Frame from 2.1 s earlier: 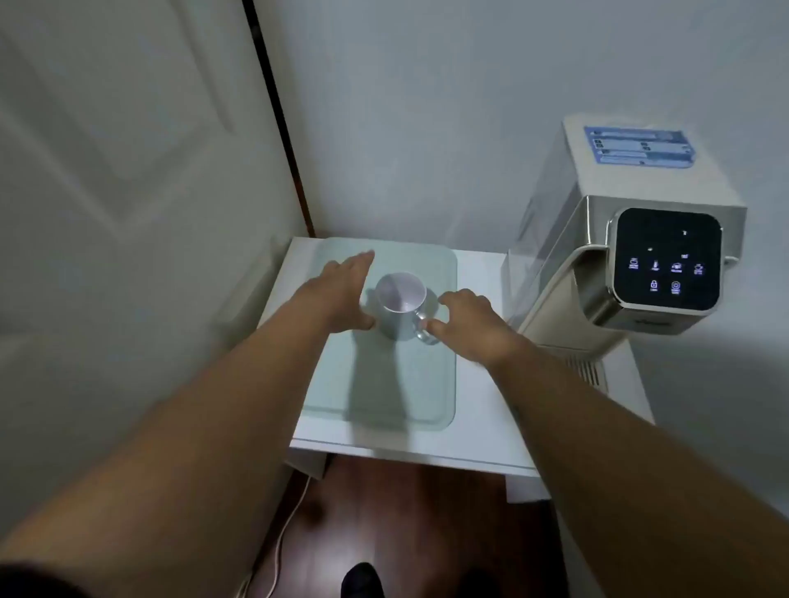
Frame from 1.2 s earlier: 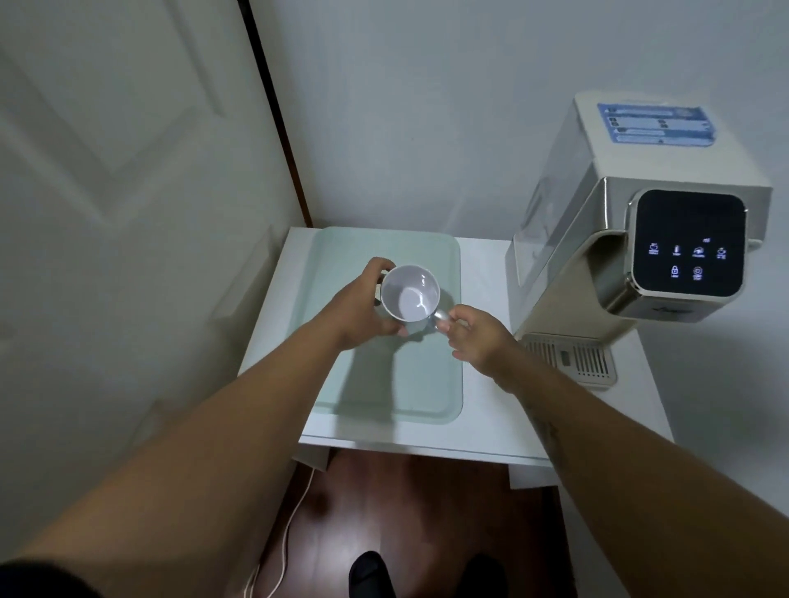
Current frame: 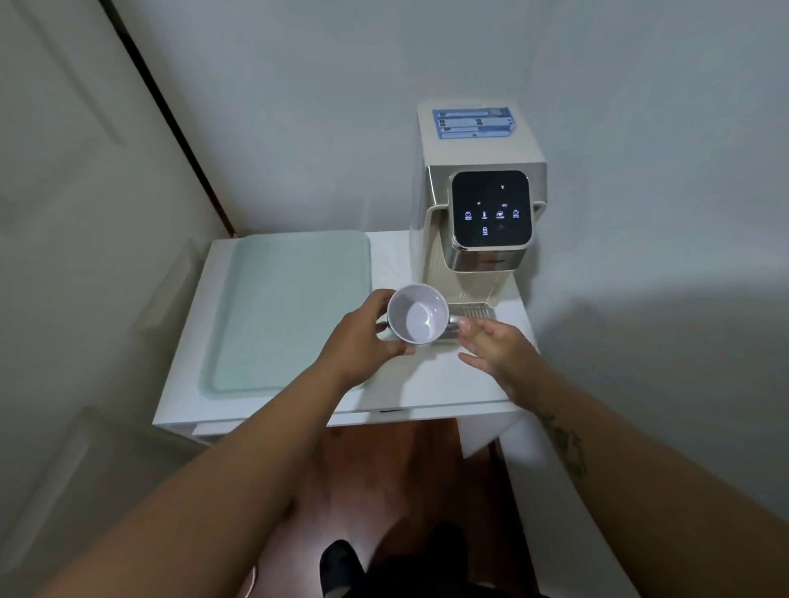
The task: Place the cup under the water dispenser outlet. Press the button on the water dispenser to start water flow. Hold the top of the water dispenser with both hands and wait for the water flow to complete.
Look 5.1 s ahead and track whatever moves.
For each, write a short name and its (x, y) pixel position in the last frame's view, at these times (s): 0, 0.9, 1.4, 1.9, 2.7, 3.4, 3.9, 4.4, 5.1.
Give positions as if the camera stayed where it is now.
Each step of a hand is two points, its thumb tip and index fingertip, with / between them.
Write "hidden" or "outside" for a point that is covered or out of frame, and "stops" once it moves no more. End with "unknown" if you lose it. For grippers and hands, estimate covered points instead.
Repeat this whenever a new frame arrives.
white mug with handle: (419, 314) (467, 308) stops
left hand: (414, 351)/(401, 298) (466, 328)/(449, 294) (464, 324)/(447, 291) (442, 313)/(433, 286) (435, 207)/(442, 202) (441, 183)/(437, 185) (468, 128)/(455, 121) (456, 131)/(449, 120) (447, 139)/(445, 125)
right hand: (460, 320)/(453, 321) (510, 311)/(500, 312) (505, 310)/(494, 309) (512, 278)/(508, 284) (544, 177)/(519, 194) (504, 197)/(524, 184) (509, 134)/(518, 111) (502, 124)/(492, 115) (521, 133)/(516, 132)

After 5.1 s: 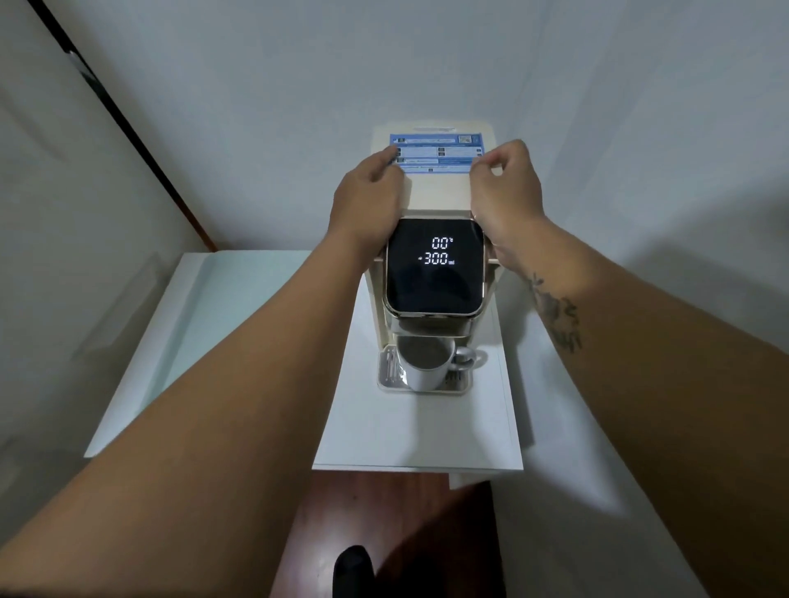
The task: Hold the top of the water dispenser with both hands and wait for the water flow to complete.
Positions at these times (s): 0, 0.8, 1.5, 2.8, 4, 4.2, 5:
right hand: (486, 166)/(480, 165) (491, 171)/(467, 148) stops

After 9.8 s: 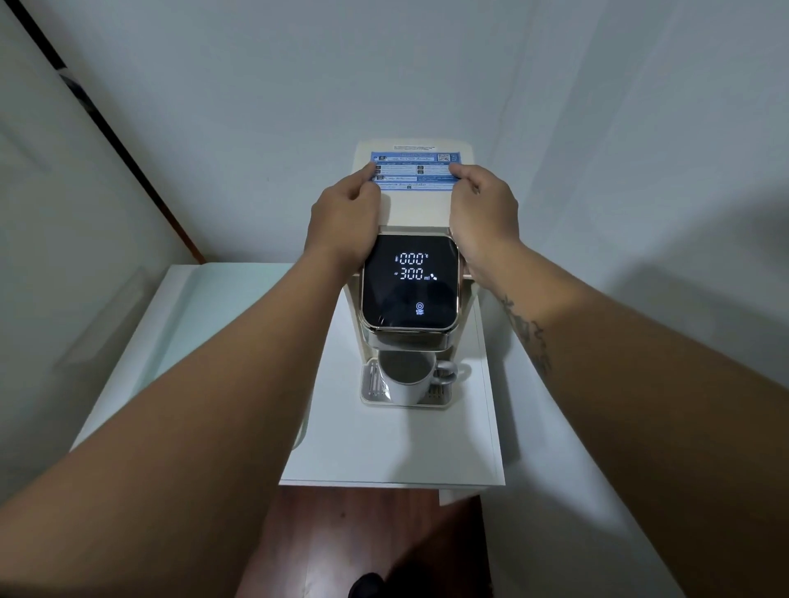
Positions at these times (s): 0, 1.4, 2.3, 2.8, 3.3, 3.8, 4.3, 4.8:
right hand: (467, 187)/(445, 167) (467, 186)/(446, 169) (466, 187)/(446, 169) (459, 186)/(446, 166) (445, 184)/(446, 164) stops

